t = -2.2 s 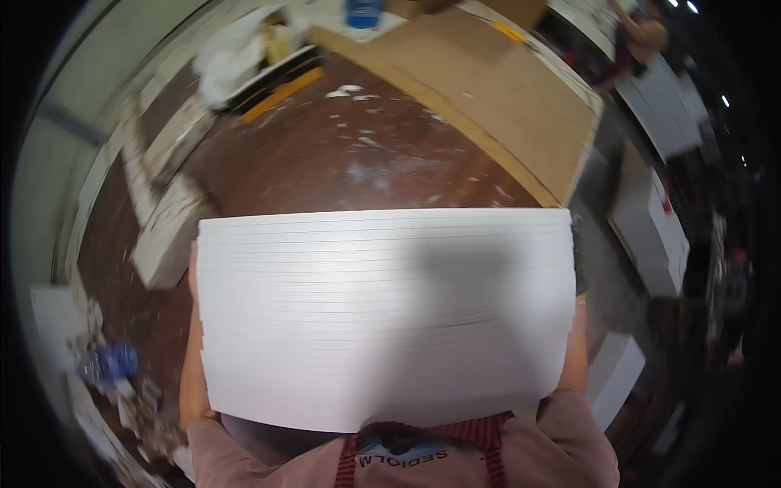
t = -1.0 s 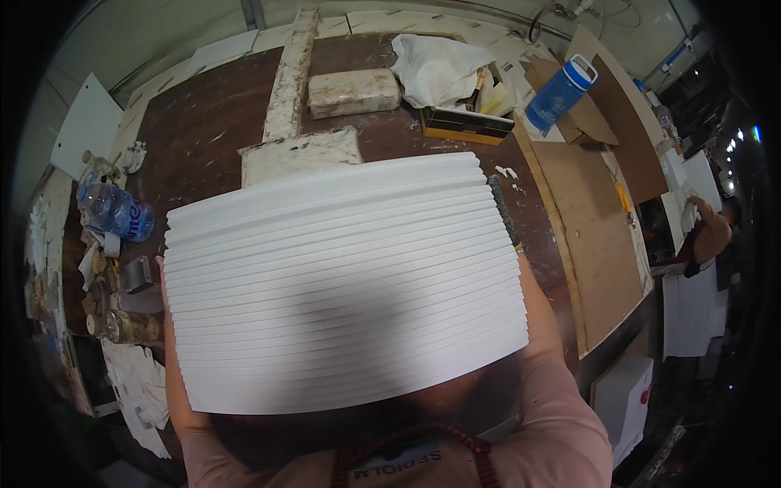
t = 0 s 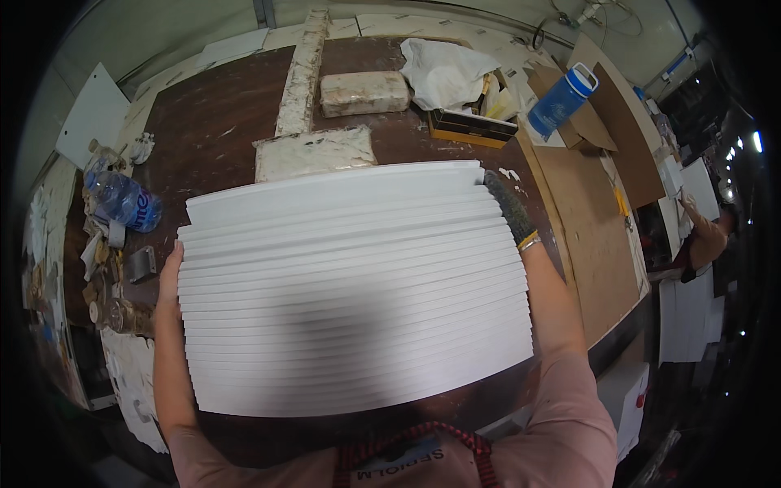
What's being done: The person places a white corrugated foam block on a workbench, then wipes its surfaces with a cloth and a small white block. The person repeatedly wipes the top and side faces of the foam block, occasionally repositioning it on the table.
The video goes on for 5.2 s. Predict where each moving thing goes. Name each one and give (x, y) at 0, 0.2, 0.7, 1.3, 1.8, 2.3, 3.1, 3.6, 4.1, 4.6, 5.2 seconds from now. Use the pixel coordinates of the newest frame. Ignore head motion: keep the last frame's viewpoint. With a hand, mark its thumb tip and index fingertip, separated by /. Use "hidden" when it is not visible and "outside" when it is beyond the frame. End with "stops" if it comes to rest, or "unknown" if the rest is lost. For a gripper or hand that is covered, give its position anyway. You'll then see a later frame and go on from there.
brownish plastic bottle: (127, 317) (127, 317) (127, 317) (127, 317) (127, 317) (127, 317) (126, 308) (114, 281) (110, 290) stops
dark gray sanding block: (142, 264) (142, 264) (142, 264) (142, 264) (142, 264) (142, 264) (142, 264) (142, 264) (142, 264) (158, 272) (199, 183)
left hand: (174, 239)/(195, 236) (182, 225)/(179, 216) (222, 269)/(204, 225) (177, 340)/(196, 324) (188, 296)/(202, 281) (194, 306)/(194, 294) (158, 309)/(135, 300) (142, 289)/(127, 280) (158, 293)/(150, 273) (169, 281)/(165, 259) (206, 199)/(206, 169)
right hand: (484, 182)/(485, 172) (480, 172)/(483, 164) (474, 201)/(479, 172) (515, 293)/(499, 282) (512, 246)/(504, 243) (506, 243)/(501, 231) (397, 340)/(403, 313) (406, 345)/(408, 320) (404, 356)/(410, 327) (399, 357)/(406, 328) (398, 359)/(405, 330)

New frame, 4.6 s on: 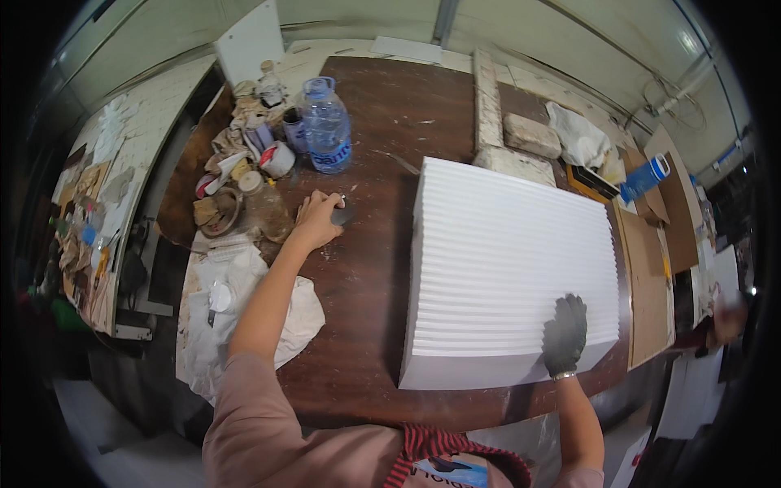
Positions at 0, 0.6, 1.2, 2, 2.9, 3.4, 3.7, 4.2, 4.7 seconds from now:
dark gray sanding block: (338, 212) (428, 152) (419, 169) (403, 395) (603, 294) (630, 294) (613, 209) (604, 196) (484, 187)
left hand: (338, 226)/(340, 204) (421, 168)/(428, 144) (416, 191)/(420, 160) (372, 392)/(398, 366) (579, 305)/(585, 280) (609, 298)/(621, 286) (588, 214)/(597, 202) (581, 192)/(588, 179) (447, 208)/(446, 180)
right hand: (552, 322)/(560, 301) (551, 324)/(561, 302) (551, 322)/(560, 300) (542, 313)/(553, 293) (571, 353)/(587, 329) (568, 360)/(588, 331) (567, 364)/(586, 332) (570, 363)/(588, 334) (611, 288)/(599, 273)

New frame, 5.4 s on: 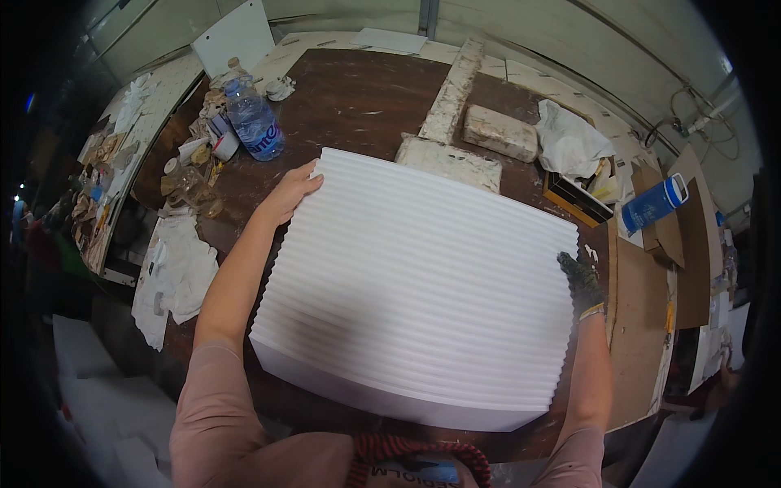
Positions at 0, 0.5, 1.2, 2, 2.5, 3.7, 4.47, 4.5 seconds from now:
white corrugated foam block (stack of panels): (415, 287) (418, 286) (394, 288) stops
small white block: hidden hidden hidden (183, 315) (205, 307) (178, 281) (180, 257) (180, 257)
cream wiping cloth: (193, 268) (193, 268) (193, 268) (193, 268) (189, 266) (194, 251) stops
left hand: (324, 175)/(320, 163) (316, 202)/(315, 188) (291, 221)/(295, 210) (175, 314)/(188, 316) (207, 298)/(200, 275) (152, 254)/(150, 252) (156, 262)/(156, 263) (157, 264)/(156, 264)
right hand: (562, 252)/(571, 241) (562, 251)/(569, 241) (545, 323)/(561, 300) (186, 335)/(185, 323) (203, 318)/(205, 307) (178, 286)/(183, 281) (183, 274)/(184, 271) (184, 274)/(184, 270)

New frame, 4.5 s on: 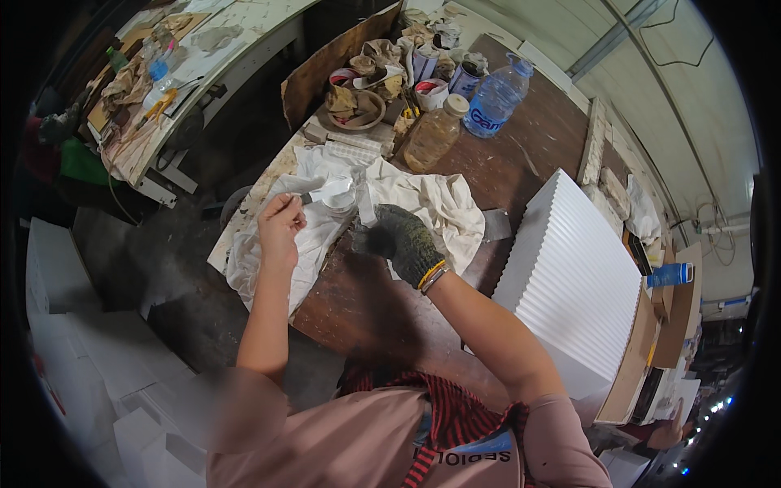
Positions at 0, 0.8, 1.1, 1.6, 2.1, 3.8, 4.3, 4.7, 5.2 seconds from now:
small white block: (366, 205) (364, 208) (361, 211) (390, 237) (491, 314) (529, 313) (550, 313) (559, 318) (515, 309)
cream wiping cloth: (433, 213) (433, 213) (433, 213) (433, 213) (434, 217) (437, 325) stops
metal putty knife: (320, 193) (341, 201) (335, 201) (325, 199) stops
left hand: (299, 200)/(298, 200) (328, 221)/(324, 229) (326, 224)/(322, 232) (314, 206)/(309, 207) (440, 253)/(437, 217) (466, 338)/(463, 323) (465, 340)/(460, 326) stops
right hand: (371, 229)/(366, 223) (376, 243)/(367, 222) (375, 246)/(365, 228) (399, 269)/(390, 249) (503, 331)/(485, 319) (521, 323)/(540, 319) (545, 318)/(553, 320) (553, 314)/(555, 319) (510, 324)/(527, 320)

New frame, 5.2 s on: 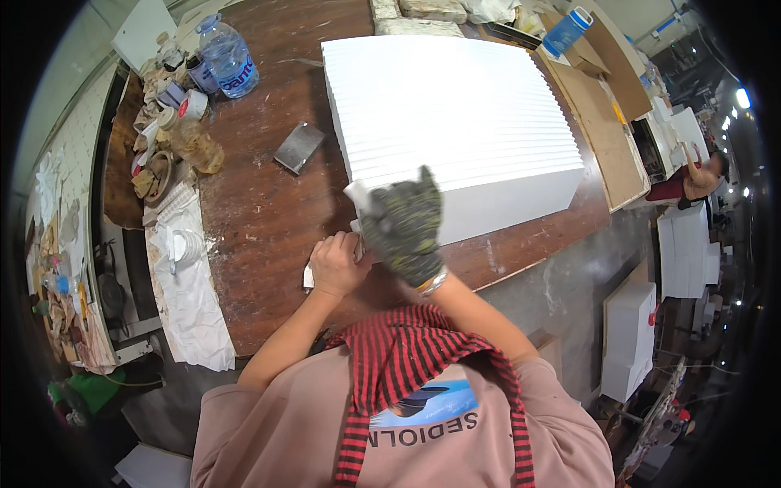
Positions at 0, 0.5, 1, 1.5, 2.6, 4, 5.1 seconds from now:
small white block: (360, 198) (496, 160) (531, 152) (412, 159) (492, 114) (457, 153) (568, 136)
left hand: (370, 251)/(353, 247) (367, 250)/(350, 247) (358, 252)/(339, 243) (350, 256)/(328, 249) (350, 260)/(322, 255) (345, 261)/(319, 258) (342, 261)/(316, 257)
right hand: (372, 214)/(381, 198) (486, 155)/(494, 159) (529, 158)/(538, 144) (418, 162)/(421, 156) (494, 112)/(497, 123) (461, 157)/(471, 168) (573, 143)/(573, 131)

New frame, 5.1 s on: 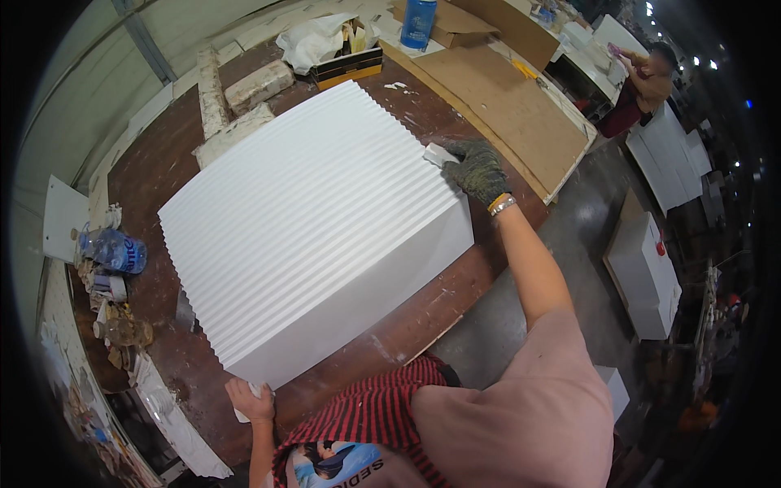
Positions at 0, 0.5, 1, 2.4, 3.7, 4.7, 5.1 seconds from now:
small white block: (439, 156) (455, 152) (320, 279) (216, 307) (266, 344) (347, 300) (349, 298)
cream wiping cloth: (248, 405) (247, 405) (247, 404) (258, 393) (260, 392) (251, 350) (212, 349)
left hand: (266, 382)/(248, 384) (265, 382)/(246, 380) (262, 382)/(243, 379) (281, 373)/(265, 368) (283, 373)/(270, 368) (271, 345)/(263, 340) (197, 332)/(193, 321)
right hand: (448, 161)/(444, 146) (456, 158)/(461, 144) (328, 277)/(344, 283) (224, 314)/(220, 298) (274, 355)/(271, 341) (363, 306)/(341, 292) (367, 302)/(340, 288)

